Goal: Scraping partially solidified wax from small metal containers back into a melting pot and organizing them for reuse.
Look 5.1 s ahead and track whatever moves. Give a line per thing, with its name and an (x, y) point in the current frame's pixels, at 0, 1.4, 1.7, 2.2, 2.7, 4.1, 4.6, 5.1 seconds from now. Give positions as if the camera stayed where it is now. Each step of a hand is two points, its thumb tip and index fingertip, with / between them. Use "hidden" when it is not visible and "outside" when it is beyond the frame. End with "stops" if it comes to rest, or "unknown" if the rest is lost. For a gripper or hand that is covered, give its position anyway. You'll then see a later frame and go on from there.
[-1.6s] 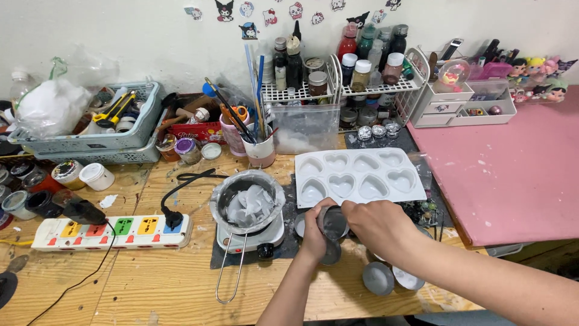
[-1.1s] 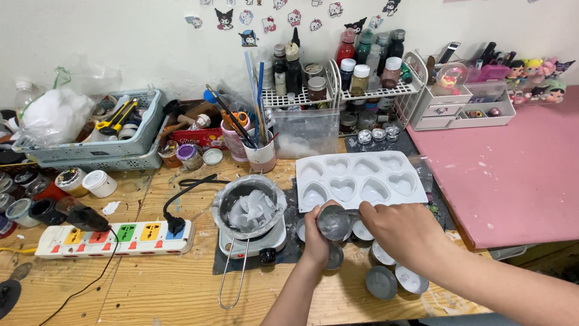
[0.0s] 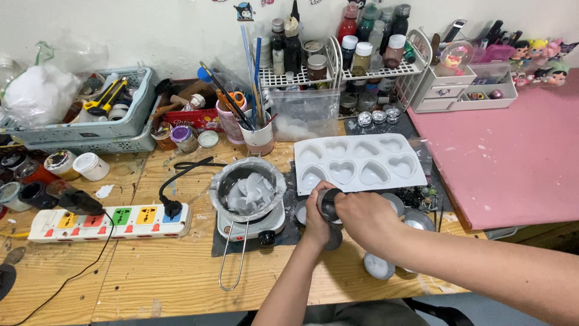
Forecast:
metal spoon: (335, 205) (348, 196) (345, 201) (347, 202) (336, 183) (320, 192) (286, 168) (297, 173)
small round metal cup: (330, 206) (338, 204) (338, 207) (335, 207) (322, 192) (292, 208) (228, 198) (258, 211)
left hand: (313, 189)/(334, 195) (317, 188)/(339, 196) (319, 192)/(337, 199) (320, 188)/(339, 202) (300, 184)/(312, 177) (296, 238)/(285, 193) (229, 228)/(210, 188) (265, 235)/(240, 198)
right hand: (355, 215)/(353, 212) (372, 206)/(373, 201) (363, 205)/(364, 202) (368, 206)/(368, 203) (360, 195)/(344, 178) (334, 196)/(320, 188) (275, 179)/(302, 170) (293, 190)/(303, 181)

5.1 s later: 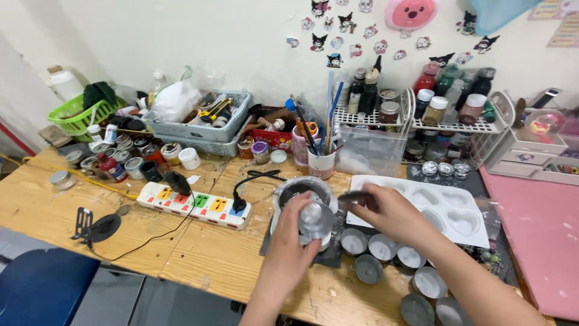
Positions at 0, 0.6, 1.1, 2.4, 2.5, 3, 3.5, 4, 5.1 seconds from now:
metal spoon: (358, 197) (481, 291) (497, 307) (439, 240) (439, 231) (427, 224) (426, 226) (410, 223) (405, 228)
small round metal cup: (316, 220) (403, 280) stops
small round metal cup: (417, 310) (417, 310) (417, 310) (425, 248) (421, 240) (422, 238) (403, 216) (397, 221) (394, 231)
left hand: (319, 239)/(308, 200) (401, 298)/(402, 257) (412, 295)/(417, 271) (429, 266)/(423, 224) (433, 259)/(429, 216) (425, 248)/(414, 211) (388, 201)/(406, 202) (382, 202)/(400, 212) (383, 207)/(398, 221)
right hand: (351, 211)/(361, 207) (491, 311)/(487, 293) (489, 320)/(494, 307) (440, 261)/(429, 233) (435, 246)/(425, 222) (428, 237)/(421, 217) (432, 230)/(430, 222) (433, 245)/(427, 230) (424, 247)/(419, 239)

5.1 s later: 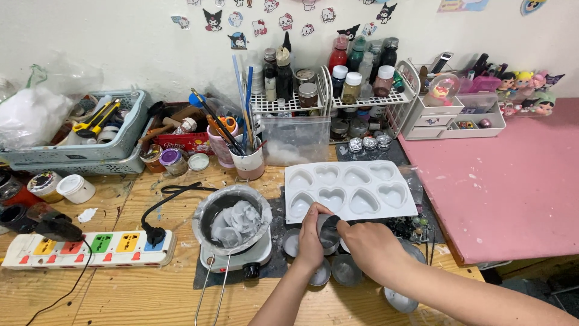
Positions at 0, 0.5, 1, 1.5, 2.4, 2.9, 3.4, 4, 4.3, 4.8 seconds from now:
metal spoon: (337, 225) (337, 225) (332, 223) (332, 228) (335, 231) (338, 232) (380, 246) (265, 194) (252, 200) (253, 201)
small round metal cup: (327, 230) (329, 228) (326, 229) (329, 236) (332, 238) (334, 239) (332, 228) (342, 229) stops
left hand: (312, 208)/(329, 218) (314, 207)/(332, 215) (305, 210)/(323, 216) (317, 213)/(329, 225) (324, 216)/(332, 228) (325, 219)/(336, 225) (317, 212)/(329, 217) stops
right hand: (357, 240)/(352, 232) (358, 241)/(352, 231) (351, 237)/(347, 231) (354, 242)/(350, 237) (355, 249)/(350, 241) (354, 252)/(349, 247) (340, 236)/(356, 250) (260, 201)/(276, 198) (241, 221)/(266, 194) (256, 213)/(259, 194)

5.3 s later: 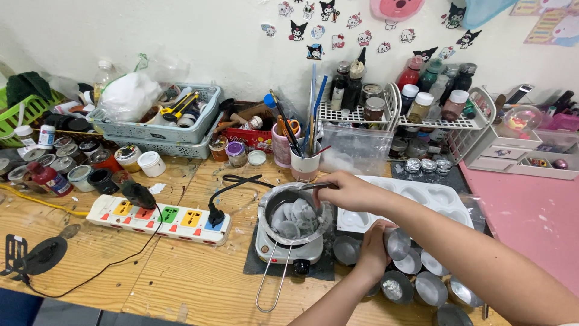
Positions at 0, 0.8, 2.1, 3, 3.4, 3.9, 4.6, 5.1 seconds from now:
metal spoon: (320, 187) (412, 226) (406, 246) (403, 248) (402, 248) (411, 239) (367, 206) (324, 199)
small round metal cup: (396, 243) (391, 236) (397, 249) (396, 250) (394, 252) (399, 246) (382, 239) (394, 246)
left hand: (380, 222)/(395, 232) (374, 218)/(397, 222) (385, 232)/(402, 242) (389, 233)/(400, 241) (389, 228)/(400, 248) (392, 226)/(402, 235) (361, 222)/(377, 222) (375, 224)/(391, 228)
right hand: (320, 198)/(320, 206) (422, 235)/(420, 228) (422, 265)/(417, 258) (419, 267)/(412, 261) (418, 273)/(412, 266) (401, 257)/(406, 260) (363, 208)/(361, 222) (311, 214)/(332, 196)

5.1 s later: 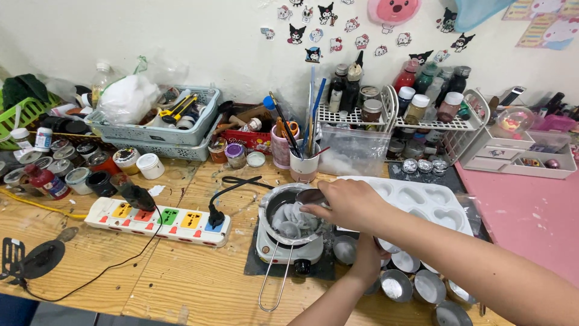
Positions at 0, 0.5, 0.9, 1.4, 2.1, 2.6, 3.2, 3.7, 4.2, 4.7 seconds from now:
metal spoon: (318, 197) (317, 197) (369, 208) (410, 231) (434, 237) (409, 233) (396, 236) (391, 239) stops
small round metal cup: (387, 244) (390, 245) (384, 246) (380, 240) (374, 229) (378, 233) (385, 237) (382, 242) (387, 247) (387, 248)
left hand: (369, 222)/(384, 226) (369, 222)/(383, 227) (372, 224)/(382, 239) (365, 216)/(391, 232) (358, 212)/(385, 225) (359, 213)/(384, 222) (367, 219)/(387, 228) (368, 225)/(386, 230) (381, 222)/(389, 243) (375, 224)/(394, 242)
right hand: (306, 212)/(326, 194) (308, 220)/(328, 195) (368, 169)/(351, 206) (431, 189)/(402, 218) (452, 211)/(432, 233) (424, 242)/(418, 226) (422, 255)/(415, 240) (415, 256)/(406, 246) (412, 261)/(406, 249) (422, 281)/(408, 255)

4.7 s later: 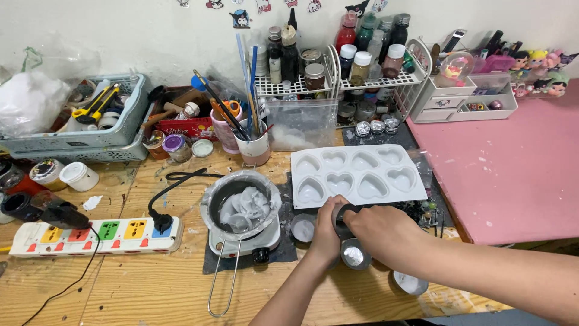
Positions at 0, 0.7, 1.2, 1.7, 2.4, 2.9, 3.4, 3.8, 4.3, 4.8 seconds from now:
metal spoon: (346, 213) (362, 214) (375, 215) (253, 180) (341, 202) (352, 205) (354, 211) (350, 210) (352, 216) (348, 211)
small round metal cup: (343, 220) (347, 216) (334, 201) (353, 215) (341, 210) (341, 212) (341, 213) (341, 214) stops
left hand: (328, 198)/(349, 213) (334, 198)/(347, 211) (308, 196)/(328, 191) (333, 200)/(346, 200) (317, 194)/(347, 205) (318, 195)/(344, 204) (318, 196)/(344, 199) (323, 199)/(347, 204) (329, 204)/(351, 211) (331, 195)/(352, 214)
right hand: (378, 248)/(363, 225) (370, 228)/(363, 225) (337, 201)/(345, 218) (243, 188)/(268, 168) (347, 208)/(340, 198) (384, 221)/(373, 207) (384, 225)/(371, 207) (376, 224)/(373, 219) (378, 231)/(370, 220) (375, 233)/(366, 222)

